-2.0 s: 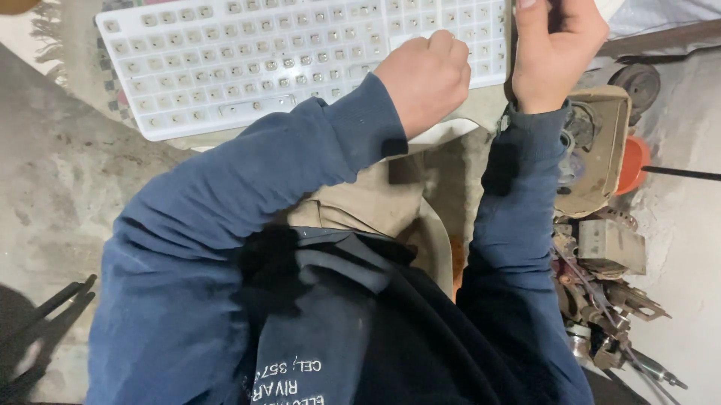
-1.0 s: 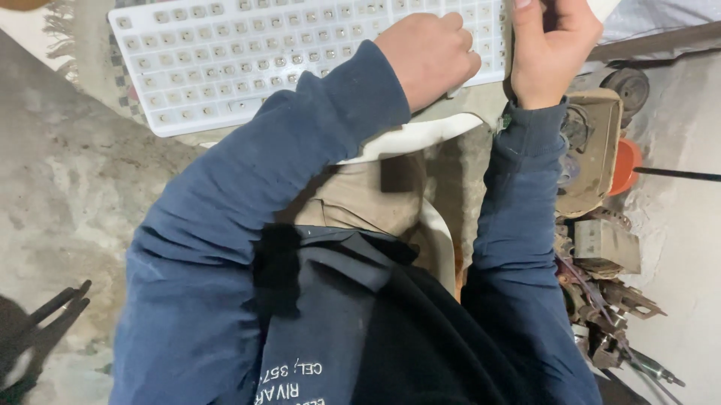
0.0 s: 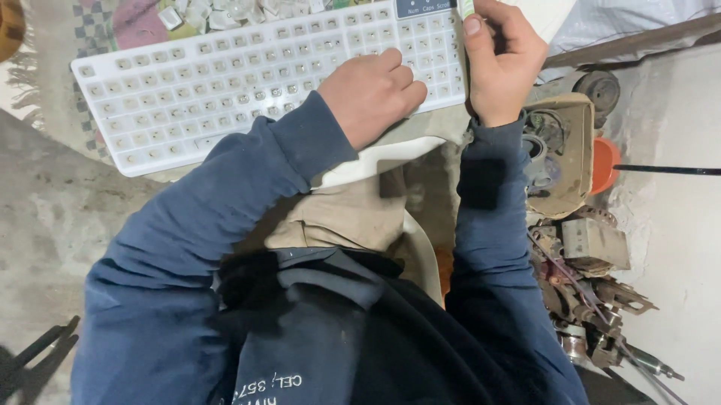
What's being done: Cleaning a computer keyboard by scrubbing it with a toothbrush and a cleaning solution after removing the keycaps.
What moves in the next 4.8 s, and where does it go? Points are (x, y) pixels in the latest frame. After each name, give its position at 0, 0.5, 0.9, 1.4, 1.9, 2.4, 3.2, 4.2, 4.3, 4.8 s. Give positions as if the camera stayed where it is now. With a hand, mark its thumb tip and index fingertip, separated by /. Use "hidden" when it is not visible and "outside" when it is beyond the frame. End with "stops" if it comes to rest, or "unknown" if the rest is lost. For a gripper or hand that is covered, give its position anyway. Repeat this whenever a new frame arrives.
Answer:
green and white toothbrush: (466, 11) (480, 28) (511, 58) (462, 97) (454, 88) (471, 79) (423, 84) (487, 90) (494, 96) (426, 100)
crumpled white paper tissue: (359, 134) (353, 183) (286, 172) (286, 170) (308, 173) (320, 170) stops
left hand: (401, 103)/(402, 95) (326, 189)/(341, 181) (268, 174)/(270, 167) (274, 173)/(275, 165) (289, 176)/(296, 171) (295, 175)/(305, 172) (288, 174)/(299, 170) stops
right hand: (473, 21)/(476, 11) (500, 25)/(475, 30) (505, 80)/(498, 88) (490, 91)/(491, 87) (481, 88)/(487, 76) (496, 79)/(503, 68) (452, 87)/(461, 74) (515, 89)/(520, 83) (518, 95)/(526, 90) (452, 100)/(465, 89)

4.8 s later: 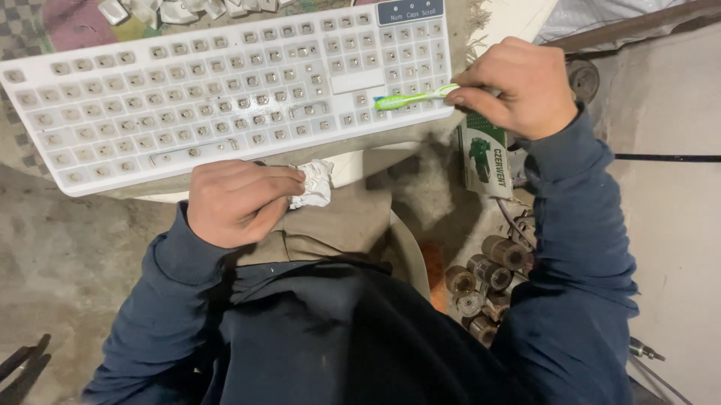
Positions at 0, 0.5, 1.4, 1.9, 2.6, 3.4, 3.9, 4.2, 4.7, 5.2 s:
green and white toothbrush: (428, 96) (444, 89) (411, 101) (387, 101) (394, 88) (390, 71) (395, 90) (387, 49) stops
crumpled white paper tissue: (312, 185) (315, 184) (293, 193) (288, 189) (274, 170) stops
left hand: (282, 190)/(295, 188) (286, 191)/(297, 189) (264, 198)/(276, 196) (259, 195)/(271, 193) (256, 166)/(263, 159) stops
right hand: (457, 95)/(471, 82) (473, 89)/(484, 81) (424, 153)/(427, 117) (399, 156)/(397, 117) (409, 148)/(404, 110) (404, 135)/(399, 97) (415, 149)/(408, 110) (406, 121)/(401, 79) (404, 124)/(399, 76) (401, 125)/(397, 78)

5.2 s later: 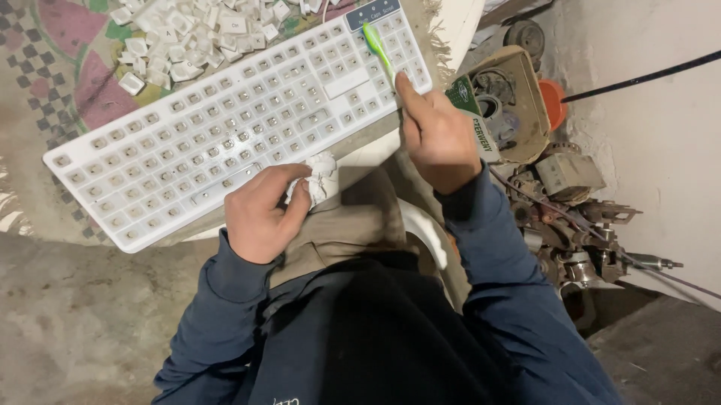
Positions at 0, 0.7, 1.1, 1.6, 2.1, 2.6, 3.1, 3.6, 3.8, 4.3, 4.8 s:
green and white toothbrush: (385, 63) (400, 94) (433, 106) (424, 105) (413, 94) (420, 101) (420, 97) (423, 90) (406, 47) (410, 55) (418, 60)
right hand: (409, 116)/(400, 78) (421, 135)/(414, 101) (452, 144)/(446, 112) (444, 147)/(438, 117) (438, 139)/(427, 105) (443, 146)/(433, 112) (445, 140)/(433, 104) (443, 134)/(433, 96) (426, 104)/(420, 63) (429, 111)/(424, 69) (437, 114)/(435, 76)

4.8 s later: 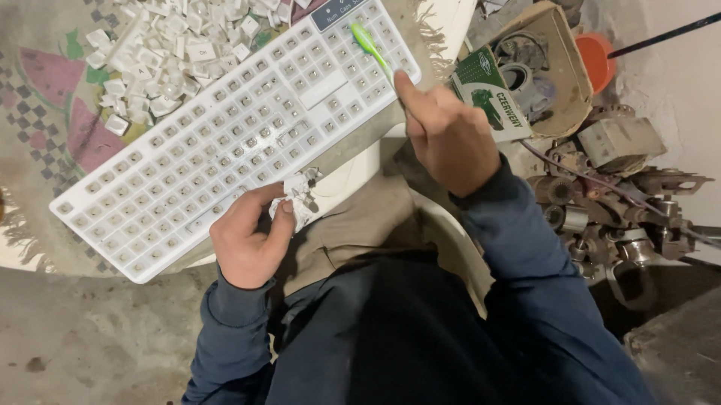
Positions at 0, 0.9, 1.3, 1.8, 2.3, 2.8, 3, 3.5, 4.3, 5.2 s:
green and white toothbrush: (381, 63) (424, 100) (390, 56) (380, 47) (387, 52) (388, 41) (409, 14) (370, 30) (380, 25) (396, 10)
right hand: (413, 117)/(401, 78) (450, 149)/(437, 108) (419, 108)/(405, 68) (412, 99)/(396, 59) (420, 103)/(404, 63) (429, 82)/(406, 45) (466, 6)/outside outside/(391, 7) outside/(401, 0) outside

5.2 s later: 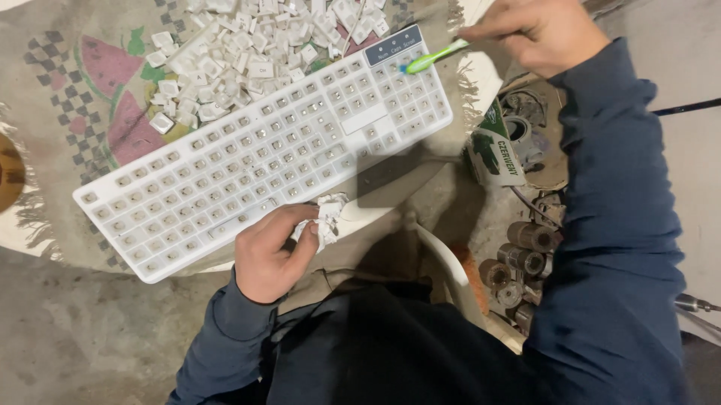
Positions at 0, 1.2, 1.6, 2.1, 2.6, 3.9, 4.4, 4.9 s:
green and white toothbrush: (446, 52) (484, 31) (458, 61) (441, 75) (416, 75) (415, 88) (424, 82) (428, 105)
right hand: (498, 37)/(462, 37) (516, 34)/(494, 34) (513, 46)/(484, 44) (491, 64)/(461, 60) (470, 66)/(448, 56) (463, 72)/(450, 66) (468, 73)/(451, 63) (473, 95)/(455, 86)

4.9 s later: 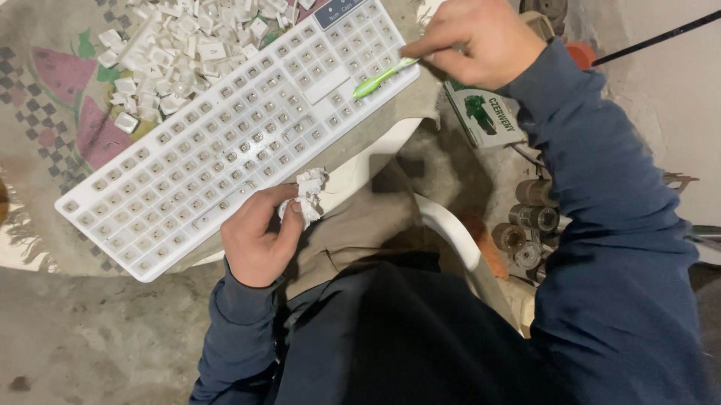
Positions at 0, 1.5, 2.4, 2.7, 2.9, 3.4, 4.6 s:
green and white toothbrush: (392, 71) (412, 64) (352, 98) (363, 116) (356, 121) (369, 113) outside
crumpled white paper tissue: (309, 194) (303, 202) (297, 208) (296, 208) (297, 210) (301, 207) (330, 196)
left hand: (294, 202)/(291, 191) (288, 209)/(289, 198) (282, 213)/(286, 201) (283, 213)/(285, 201) (282, 214)/(285, 201) (284, 212)/(285, 201) (308, 214)/(313, 203)
right hand: (435, 52)/(416, 46) (462, 92)/(439, 68) (376, 154)/(358, 118) (391, 167)/(370, 133) (392, 165)/(366, 132) (397, 161)/(373, 129) outside

